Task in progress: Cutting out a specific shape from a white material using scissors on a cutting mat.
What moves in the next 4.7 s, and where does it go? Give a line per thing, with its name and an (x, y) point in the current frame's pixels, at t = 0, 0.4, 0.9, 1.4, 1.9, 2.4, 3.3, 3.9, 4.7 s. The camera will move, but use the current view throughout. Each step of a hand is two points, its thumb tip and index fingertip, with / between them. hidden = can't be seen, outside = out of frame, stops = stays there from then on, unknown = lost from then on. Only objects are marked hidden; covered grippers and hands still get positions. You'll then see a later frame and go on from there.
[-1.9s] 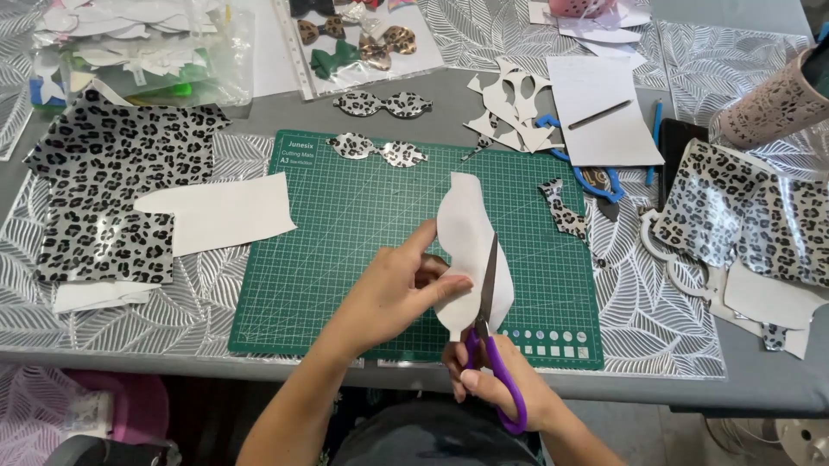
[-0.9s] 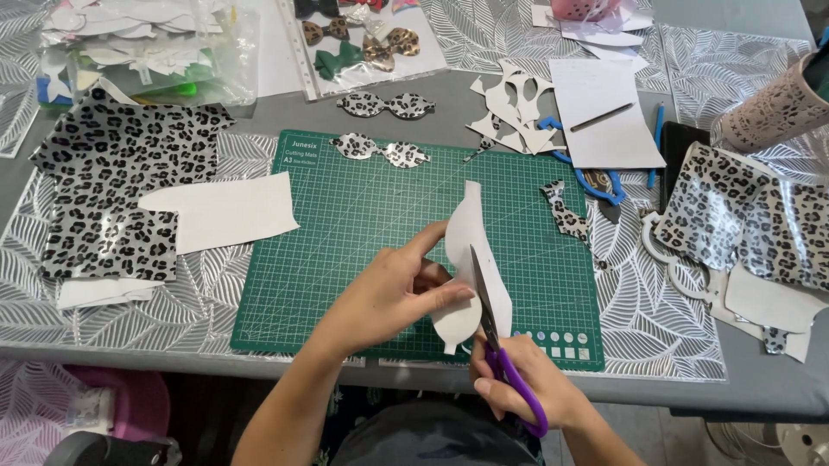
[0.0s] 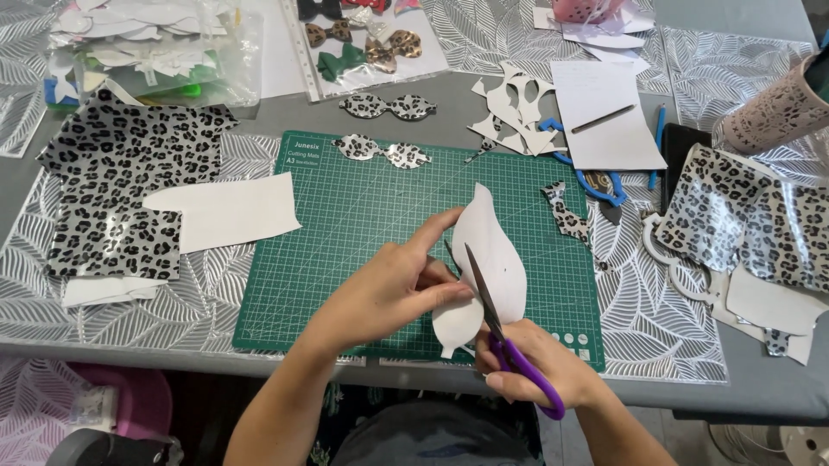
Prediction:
purple-handled scissors: (497, 334) (501, 337) (502, 337) (499, 338) (474, 340) (454, 349) (465, 353) (466, 355) (488, 343)
white-backed leopard-print sheet: (488, 265) (481, 266) (474, 266) (466, 266) (461, 275) (455, 282) (465, 288) (471, 290) (498, 268)
small leopard-print offcut: hidden (480, 359) (482, 362) (477, 368) (468, 388) stops
left hand: (470, 298)/(466, 210) (468, 299)/(474, 212) (472, 305)/(482, 215) (468, 306)/(473, 215) (454, 288)/(447, 295) (437, 295)/(435, 309) (447, 309)/(447, 327) (451, 274)/(463, 273) (469, 287)/(478, 278)
right hand: (482, 378)/(501, 371) (489, 382)/(511, 374) (491, 380)/(512, 376) (489, 378)/(507, 378) (452, 377)/(476, 382) (427, 382)/(437, 383) (432, 387)/(448, 397) (441, 390)/(454, 395) (461, 382)/(472, 379)

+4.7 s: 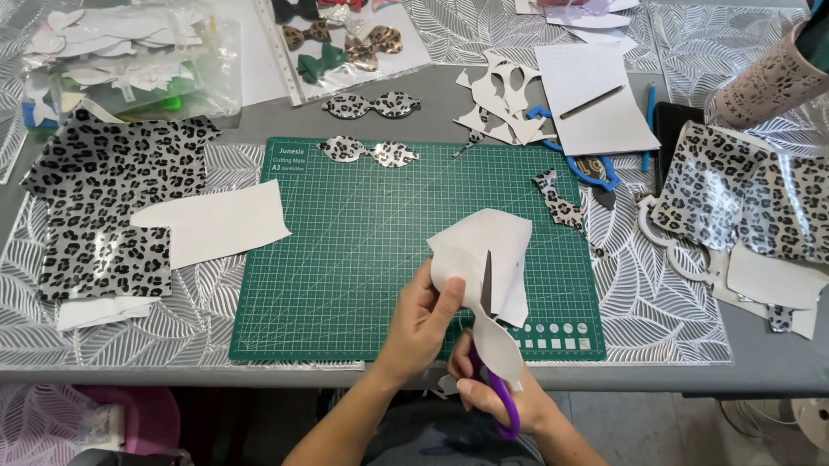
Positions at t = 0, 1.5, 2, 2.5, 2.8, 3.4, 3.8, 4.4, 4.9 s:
purple-handled scissors: (482, 339) (489, 335) (486, 334) (490, 331) (491, 330) (496, 325) stops
white-backed leopard-print sheet: (487, 263) (486, 261) (485, 262) (499, 263) (499, 265) (505, 274) (503, 274) (495, 278) (493, 283)
white-backed leopard-print bow cutout: (479, 315) (480, 311) (471, 320) (473, 330) (471, 331) (475, 330) (469, 331) (462, 334) (460, 336)
left hand: (458, 284)/(468, 273) (466, 286)/(474, 299) (460, 282)/(468, 300) (465, 288)/(466, 310) (464, 282)/(460, 312) (473, 288)/(466, 321) (471, 286)/(467, 316) (472, 282)/(448, 315) (471, 286)/(453, 320)
right hand: (456, 380)/(469, 376) (457, 375)/(470, 376) (457, 375)/(476, 378) (459, 365)/(478, 377) (463, 369)/(472, 383) (466, 371)/(475, 373) (487, 389)/(476, 379) (498, 386)/(487, 359) (488, 379)/(510, 364)

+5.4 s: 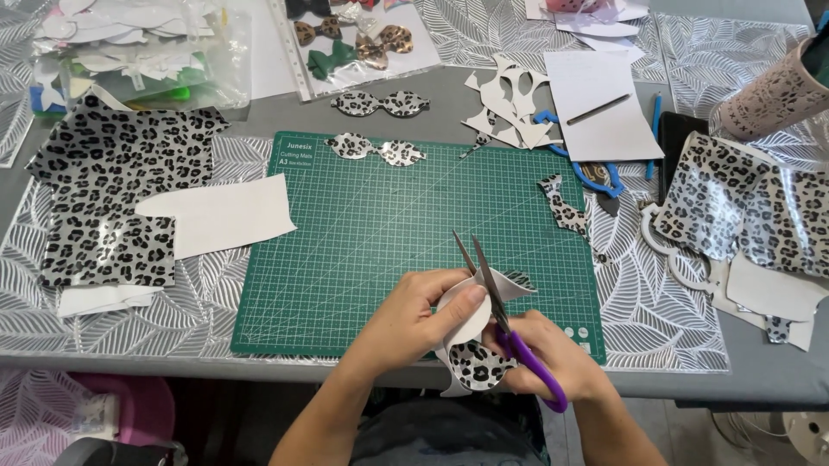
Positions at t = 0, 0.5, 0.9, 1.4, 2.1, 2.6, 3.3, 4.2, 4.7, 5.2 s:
purple-handled scissors: (503, 328) (502, 321) (497, 320) (495, 314) (509, 300) (508, 308) (529, 303) (565, 300) (562, 302) (559, 309)
white-backed leopard-print sheet: (501, 287) (494, 278) (501, 271) (496, 267) (464, 292) stops
white-backed leopard-print bow cutout: (466, 337) (468, 326) (485, 311) (481, 302) (429, 233) (454, 253) (490, 251) (379, 146) (381, 154) (377, 152)
left hand: (481, 290)/(456, 321) (477, 271)/(475, 296) (483, 275)/(486, 294) (482, 269)/(485, 288) (448, 230)/(452, 225) (484, 249)/(480, 265) (517, 253)/(511, 271) (428, 173)/(413, 137) (369, 165)/(362, 143) (494, 192)/(488, 146)
right hand: (499, 380)/(512, 360) (495, 366)/(505, 357) (468, 366)/(465, 361) (465, 356)/(466, 358) (487, 336)/(514, 336) (493, 346)/(509, 342) (511, 336)/(523, 340) (534, 318)/(534, 332) (530, 321)/(534, 332) (524, 327)/(531, 337)

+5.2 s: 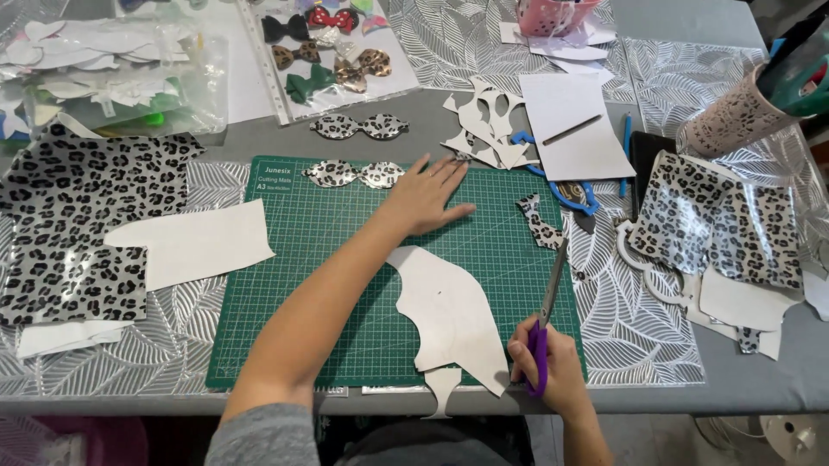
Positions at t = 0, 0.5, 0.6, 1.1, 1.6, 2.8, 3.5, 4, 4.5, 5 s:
purple-handled scissors: (541, 324) (542, 321) (545, 320) (572, 323) (556, 300) (488, 358) (490, 360) stops
white-backed leopard-print sheet: (447, 311) (455, 320) (453, 321) (460, 258) (462, 292) (445, 291) (456, 291) (461, 293) (456, 294) (449, 294)
small leopard-print offcut: (442, 386) (442, 386) (442, 386) (511, 294) (524, 294) stops
left hand: (476, 208)/(469, 162) (429, 312)/(450, 248) (433, 313)/(441, 263) (436, 258)/(440, 247) (484, 316)/(460, 310) (463, 316)/(457, 294) (468, 307)/(461, 315) (483, 316)/(460, 278) (482, 320)/(470, 301) (479, 319)/(464, 298)
right hand: (508, 342)/(515, 351) (505, 340)/(518, 352) (507, 337)/(521, 347) (516, 341)/(536, 342) (499, 320)/(525, 328) (473, 402)/(485, 396) (469, 404)/(486, 401) (481, 393)/(478, 385) (474, 393)/(470, 389) (474, 392)/(471, 390)

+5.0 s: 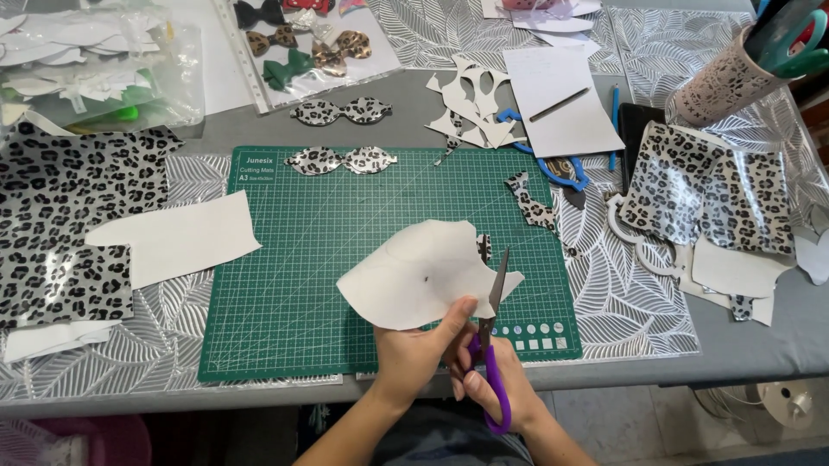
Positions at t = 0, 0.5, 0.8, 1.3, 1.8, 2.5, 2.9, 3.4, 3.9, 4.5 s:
white-backed leopard-print sheet: (422, 274) (417, 268) (415, 269) (412, 266) (414, 265) (426, 270) (428, 272) (439, 273) (442, 279) (445, 281)
left hand: (470, 302)/(454, 282) (465, 295)/(433, 255) (463, 299)/(434, 259) (458, 295)/(426, 253) (460, 299)/(428, 252) (461, 304)/(442, 269) (459, 308)/(440, 286) (460, 316)/(446, 303) (459, 319)/(436, 319) (461, 323)/(439, 321)
right hand: (465, 375)/(465, 374) (464, 375)/(466, 372) (467, 374)/(469, 371) (461, 381)/(470, 381) (465, 377)/(475, 379) (469, 385)/(475, 376) (469, 387)/(482, 385) (475, 399)/(483, 383) (477, 402)/(494, 389) (477, 399)/(498, 391)

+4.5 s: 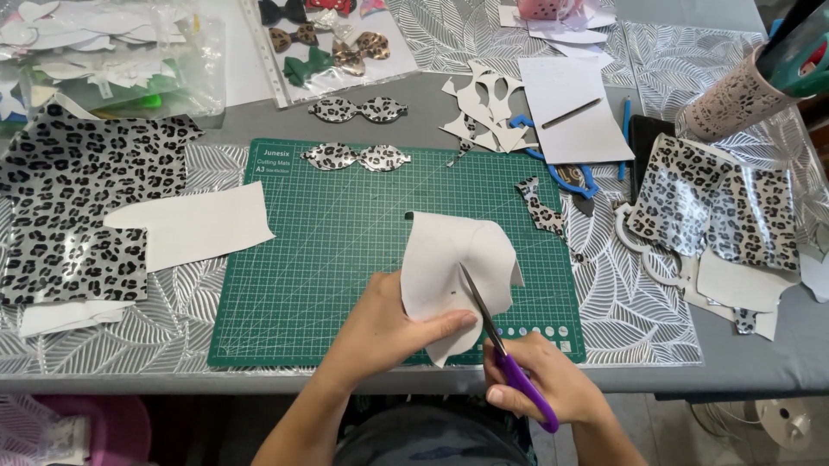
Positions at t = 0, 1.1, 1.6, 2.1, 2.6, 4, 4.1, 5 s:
purple-handled scissors: (500, 348) (520, 351) (518, 346) (520, 344) (514, 348) (509, 347) stops
white-backed leopard-print sheet: (456, 277) (469, 284) (470, 283) (472, 273) (465, 294) (460, 310) (458, 310) (453, 313)
left hand: (470, 318)/(449, 316) (481, 312)/(468, 293) (482, 314)/(471, 290) (489, 276)/(485, 218) (473, 297)/(463, 279) (467, 311)/(452, 279) (467, 314)/(454, 287) (463, 314)/(455, 291)
right hand: (484, 394)/(504, 388) (484, 380)/(486, 375) (487, 377)/(498, 379) (487, 371)/(498, 390) (482, 382)/(477, 382) (478, 383)/(474, 386) (479, 385)/(467, 358) (481, 386)/(476, 391)

